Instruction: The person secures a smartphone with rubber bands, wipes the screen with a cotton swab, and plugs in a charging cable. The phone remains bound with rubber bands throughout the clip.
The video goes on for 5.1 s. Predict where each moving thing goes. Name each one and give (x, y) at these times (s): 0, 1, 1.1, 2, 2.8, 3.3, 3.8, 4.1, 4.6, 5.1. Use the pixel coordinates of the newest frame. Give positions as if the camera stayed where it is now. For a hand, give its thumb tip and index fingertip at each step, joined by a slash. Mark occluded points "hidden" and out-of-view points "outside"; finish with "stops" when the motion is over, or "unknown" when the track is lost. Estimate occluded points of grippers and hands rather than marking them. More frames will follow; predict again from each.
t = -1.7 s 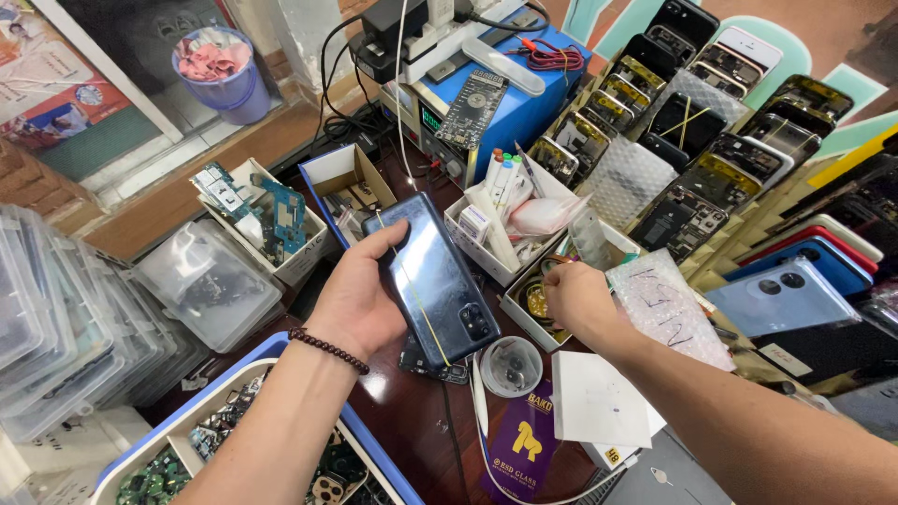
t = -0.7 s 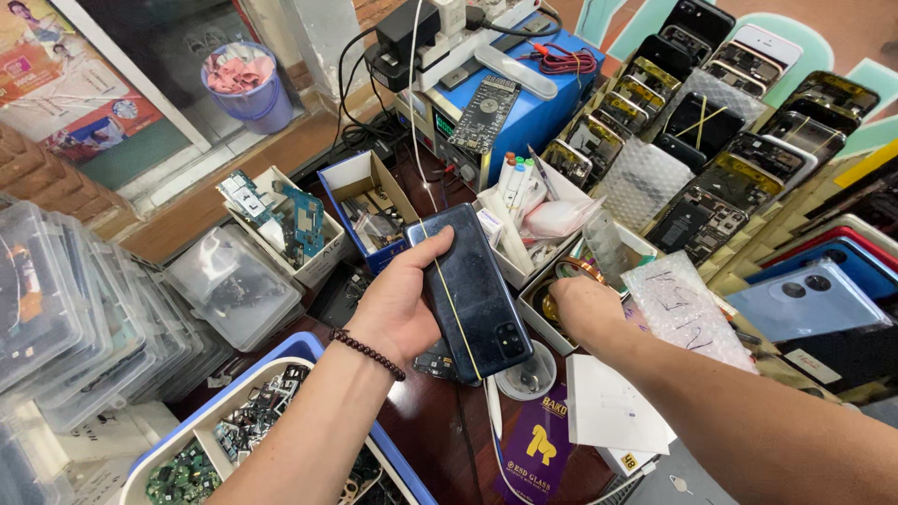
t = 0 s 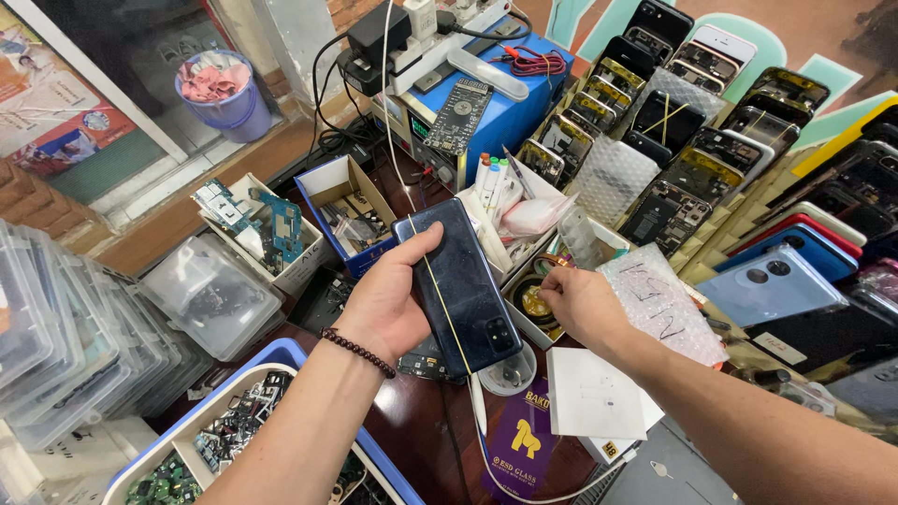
dark blue smartphone: (457, 288) (544, 296) (558, 294) (536, 212) (567, 279) (561, 295) (472, 273) (430, 258) (434, 254) (459, 266)
yellow rubber band: (441, 297) (513, 296) (529, 294) (546, 186) (568, 252) (556, 276) (454, 270) (411, 257) (413, 255) (441, 266)
yellow rubber band: hidden (588, 137) (613, 136) (532, 252) (565, 295) (572, 320) (492, 278) (449, 258) (452, 255) (480, 268)
left hand: (436, 227)/(461, 231) (564, 197)/(589, 184) (575, 188)/(602, 184) (454, 145)/(485, 140) (457, 243)/(476, 215) (505, 281)/(532, 278) (476, 233)/(491, 235) (430, 213)/(452, 231) (422, 206)/(460, 223) (454, 202)/(504, 218)
right hand: (542, 294)/(548, 293) (629, 141)/(616, 155) (654, 142)/(638, 148) (674, 283)/(661, 285) (690, 253)/(673, 234) (650, 216)/(627, 200) (548, 210)/(539, 218) (548, 286)/(549, 284) (539, 278)/(544, 278) (559, 281)/(564, 276)

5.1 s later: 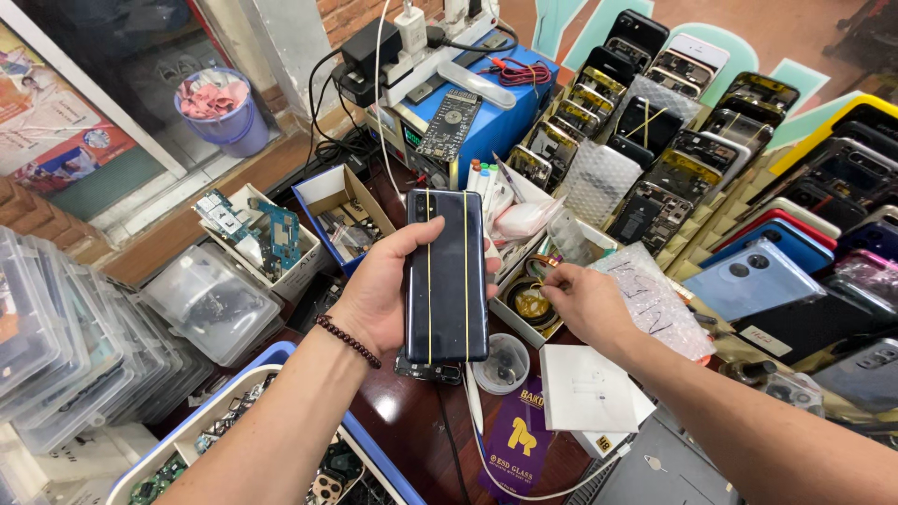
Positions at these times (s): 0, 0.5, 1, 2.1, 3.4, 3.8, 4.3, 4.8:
dark blue smartphone: (446, 276) (479, 278) (501, 250) (413, 209) (465, 279) (489, 298) (453, 202) (435, 247)
yellow rubber band: (429, 278) (463, 279) hidden hidden hidden hidden hidden hidden
yellow rubber band: (466, 278) (503, 281) hidden hidden hidden hidden hidden hidden
yellow rubber band: (537, 290) (520, 167) (518, 170) (420, 193) (462, 250) hidden hidden hidden
yellow rubber band: hidden hidden hidden hidden (537, 182) (513, 196) hidden hidden
left hand: (439, 218)/(486, 231) (491, 227)/(527, 236) (497, 160)/(516, 175) (380, 159)/(406, 156) (460, 230)/(479, 222) (502, 252)/(506, 196) (414, 158)/(431, 152) (404, 177)/(427, 178)
right hand: (546, 291)/(550, 287) (541, 175)/(539, 181) (521, 203)/(522, 196) (572, 287)/(568, 277) (545, 196)/(545, 199) (527, 200)/(523, 205) (505, 340)/(504, 329) (540, 298)/(540, 286)

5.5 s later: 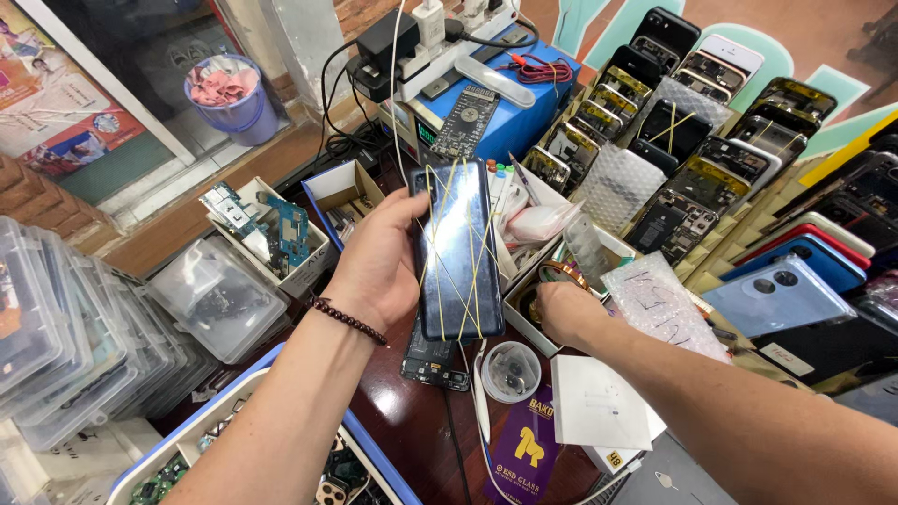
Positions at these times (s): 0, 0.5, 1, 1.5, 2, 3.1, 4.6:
dark blue smartphone: (456, 251) (480, 279) (521, 316) (508, 243) (514, 209) (629, 321) (715, 366)
yellow rubber band: hidden (547, 276) (557, 183) (533, 251) hidden hidden hidden
left hand: (425, 192)/(441, 185) (470, 221)/(485, 206) (538, 262)/(531, 205) (493, 178)/(512, 173) (472, 180)/(494, 178) (612, 188)/(611, 181) (467, 413)/(477, 410)
right hand: (543, 309)/(546, 309) (564, 286)/(558, 269) (580, 204)/(574, 182) (594, 316)/(583, 286) (674, 342)/(660, 297) (808, 124)/(696, 150) (699, 389)/(657, 376)

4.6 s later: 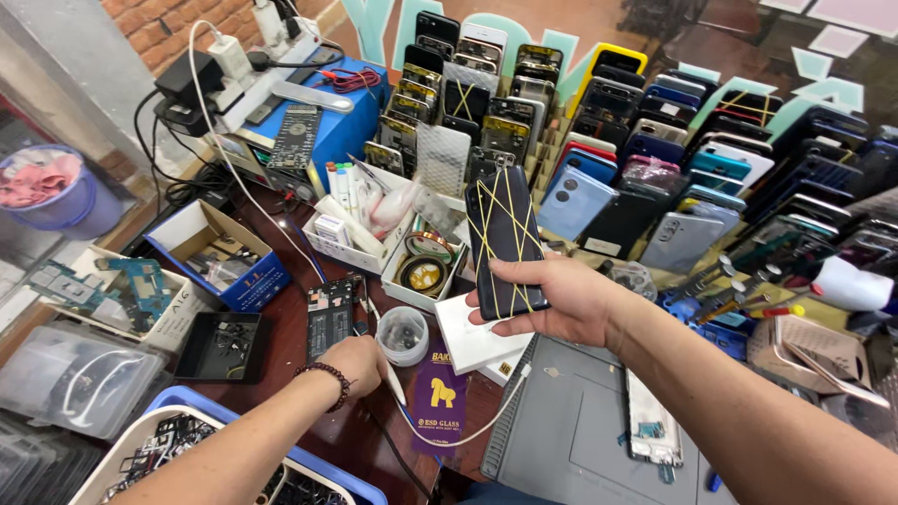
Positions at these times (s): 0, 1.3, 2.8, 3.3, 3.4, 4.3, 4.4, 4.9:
dark blue smartphone: (507, 243) (627, 313) (559, 353) (464, 345) (462, 327) (365, 242) (334, 279) (425, 219)
black multi-head charging cable: (396, 452) (396, 452) (388, 389) (397, 355) (395, 340) (285, 283) (286, 293) (289, 358)
left hand: (376, 386)/(386, 382) (458, 363)/(452, 356) (375, 378)/(373, 372) (358, 298)/(372, 300) (323, 287)/(354, 287) (271, 318)/(321, 328) (294, 270)/(360, 299) (248, 232)/(296, 239)
right hand: (498, 260)/(479, 269) (619, 326)/(590, 335) (563, 367)/(523, 379) (466, 346)/(426, 365) (454, 321)/(411, 341) (350, 274)/(318, 266) (330, 316)/(303, 304) (416, 270)/(392, 253)

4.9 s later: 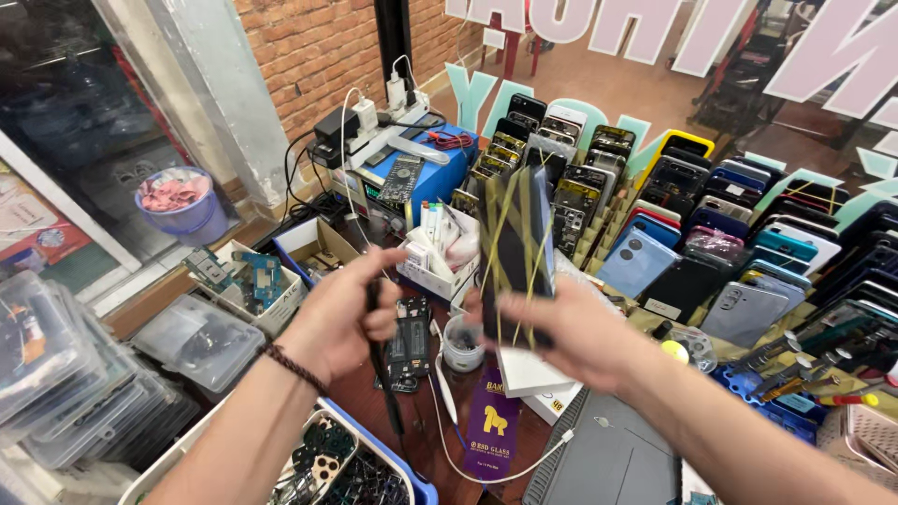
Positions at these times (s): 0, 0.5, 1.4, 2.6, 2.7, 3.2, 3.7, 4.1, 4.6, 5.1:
dark blue smartphone: (515, 258) (534, 207) (527, 211) (534, 228) (528, 234) (522, 241) (508, 247) (473, 256) (274, 293) (178, 335)
black multi-head charging cable: (382, 358) (445, 354) (465, 345) (455, 356) (460, 359) (453, 381) (454, 389) (454, 399) (399, 438) (325, 436)
left hand: (372, 251)/(403, 263) (479, 275)/(496, 296) (513, 268)/(531, 293) (490, 284)/(495, 298) (492, 288)/(495, 301) (482, 287)/(494, 301) (479, 291)/(479, 307) (435, 290)/(427, 306) (232, 276)/(275, 276) (58, 337)/(179, 285)
right hand: (504, 297)/(481, 283) (537, 183)/(507, 190) (528, 194)/(482, 201) (524, 215)/(485, 218) (519, 223)/(480, 227) (511, 229)/(472, 234) (491, 252)/(460, 257) (451, 288)/(443, 282) (331, 345)/(347, 320) (283, 372)/(287, 376)

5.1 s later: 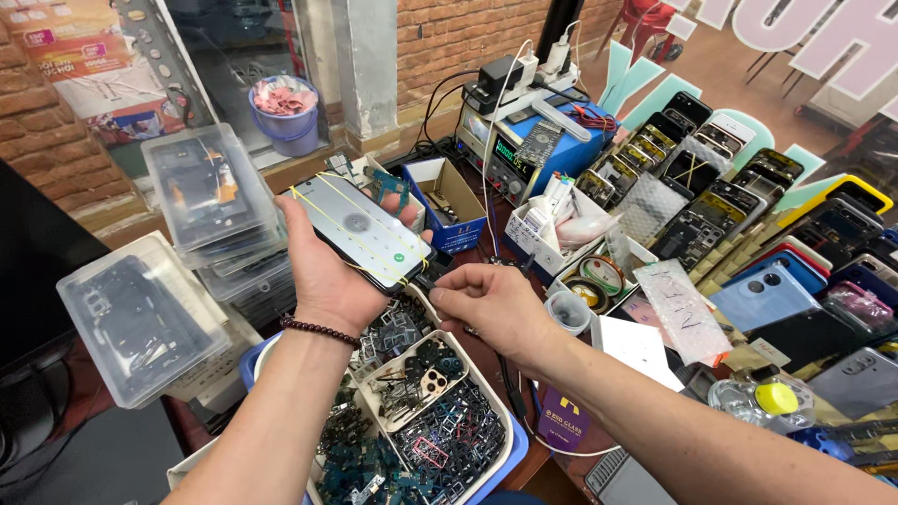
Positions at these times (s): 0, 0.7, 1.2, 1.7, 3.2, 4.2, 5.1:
dark blue smartphone: (358, 231) (403, 238) (430, 243) (422, 249) (424, 241) (364, 253) (395, 246)
black multi-head charging cable: (502, 365) (516, 365) (520, 359) (514, 367) (515, 373) (492, 365) (507, 364)
left hand: (272, 201)/(370, 188) (318, 202)/(419, 188) (359, 209)/(445, 205) (361, 212)/(433, 217) (363, 200)/(437, 198) (292, 240)/(379, 220) (338, 227)/(407, 205)
right hand: (435, 295)/(432, 300) (455, 302)/(456, 311) (467, 278)/(460, 287) (459, 293)/(485, 242) (466, 299)/(484, 237) (425, 303)/(435, 291) (459, 276)/(450, 287)

